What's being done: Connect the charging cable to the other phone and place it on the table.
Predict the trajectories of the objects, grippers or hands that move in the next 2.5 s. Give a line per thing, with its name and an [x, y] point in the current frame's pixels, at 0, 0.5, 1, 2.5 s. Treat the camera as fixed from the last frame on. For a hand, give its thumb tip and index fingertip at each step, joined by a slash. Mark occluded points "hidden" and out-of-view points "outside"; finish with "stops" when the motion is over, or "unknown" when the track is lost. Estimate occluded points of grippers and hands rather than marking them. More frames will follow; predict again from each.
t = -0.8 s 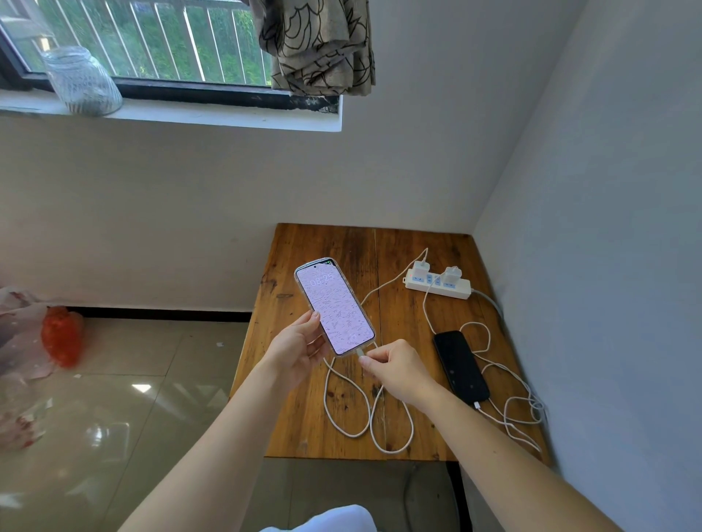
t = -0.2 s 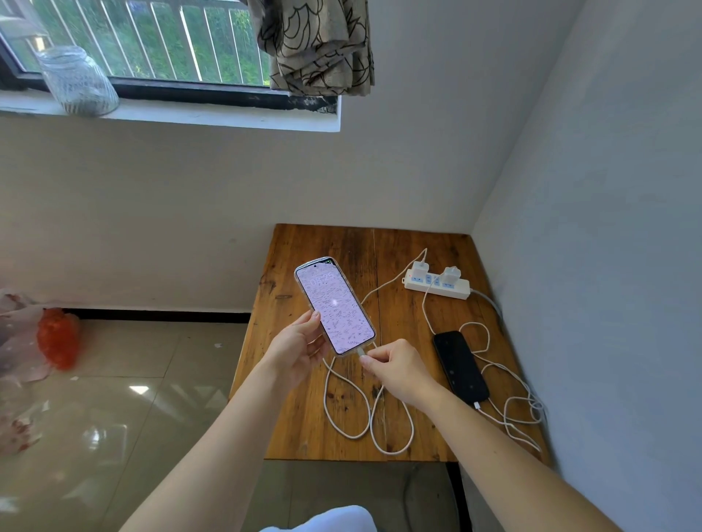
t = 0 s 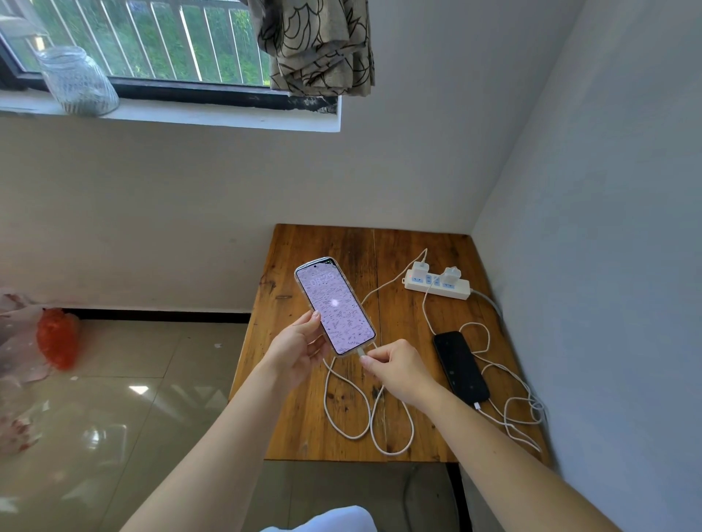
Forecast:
phone with lit purple screen: [335, 306] [333, 307] [328, 307] [320, 343]
white charging cable: [371, 418] [370, 417] [369, 413] [370, 397]
left hand: [322, 318]/[327, 310] [319, 317]/[324, 310] [316, 318]/[319, 312] [309, 347]/[301, 348]
right hand: [359, 357]/[358, 374] [358, 356]/[356, 374] [354, 353]/[353, 367] [378, 385]/[377, 382]

